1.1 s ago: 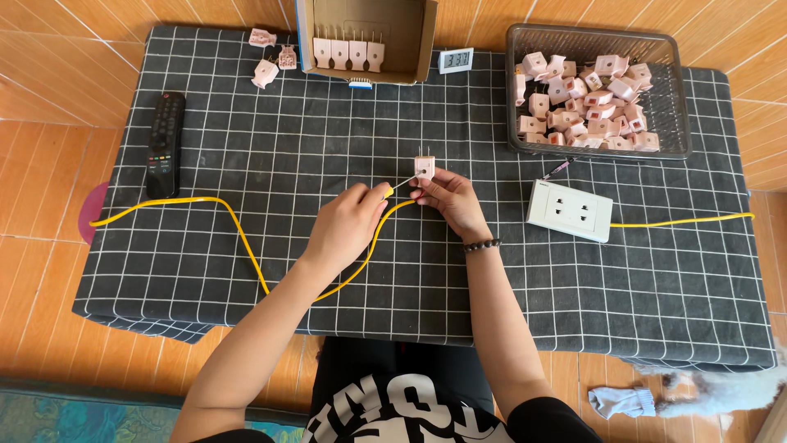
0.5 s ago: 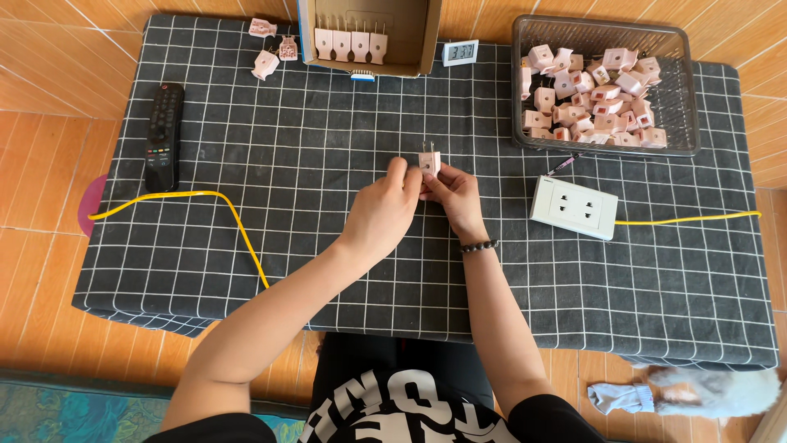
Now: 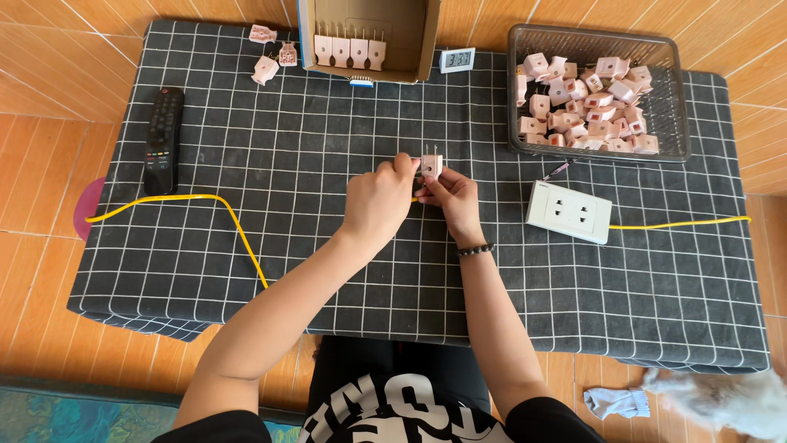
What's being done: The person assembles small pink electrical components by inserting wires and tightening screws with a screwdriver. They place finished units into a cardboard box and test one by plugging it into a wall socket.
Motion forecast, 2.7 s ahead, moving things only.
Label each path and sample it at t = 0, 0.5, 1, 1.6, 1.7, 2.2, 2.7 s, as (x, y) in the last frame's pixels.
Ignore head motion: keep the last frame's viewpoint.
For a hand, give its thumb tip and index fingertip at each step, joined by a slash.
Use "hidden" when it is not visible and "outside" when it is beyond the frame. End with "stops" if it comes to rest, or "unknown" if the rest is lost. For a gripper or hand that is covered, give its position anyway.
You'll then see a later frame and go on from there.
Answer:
left hand: (419, 166)/(399, 175) (412, 182)/(410, 157) (411, 185)/(426, 163) (417, 177)/(410, 166) (412, 185)/(421, 176) (402, 168)/(393, 171) (406, 168)/(399, 165)

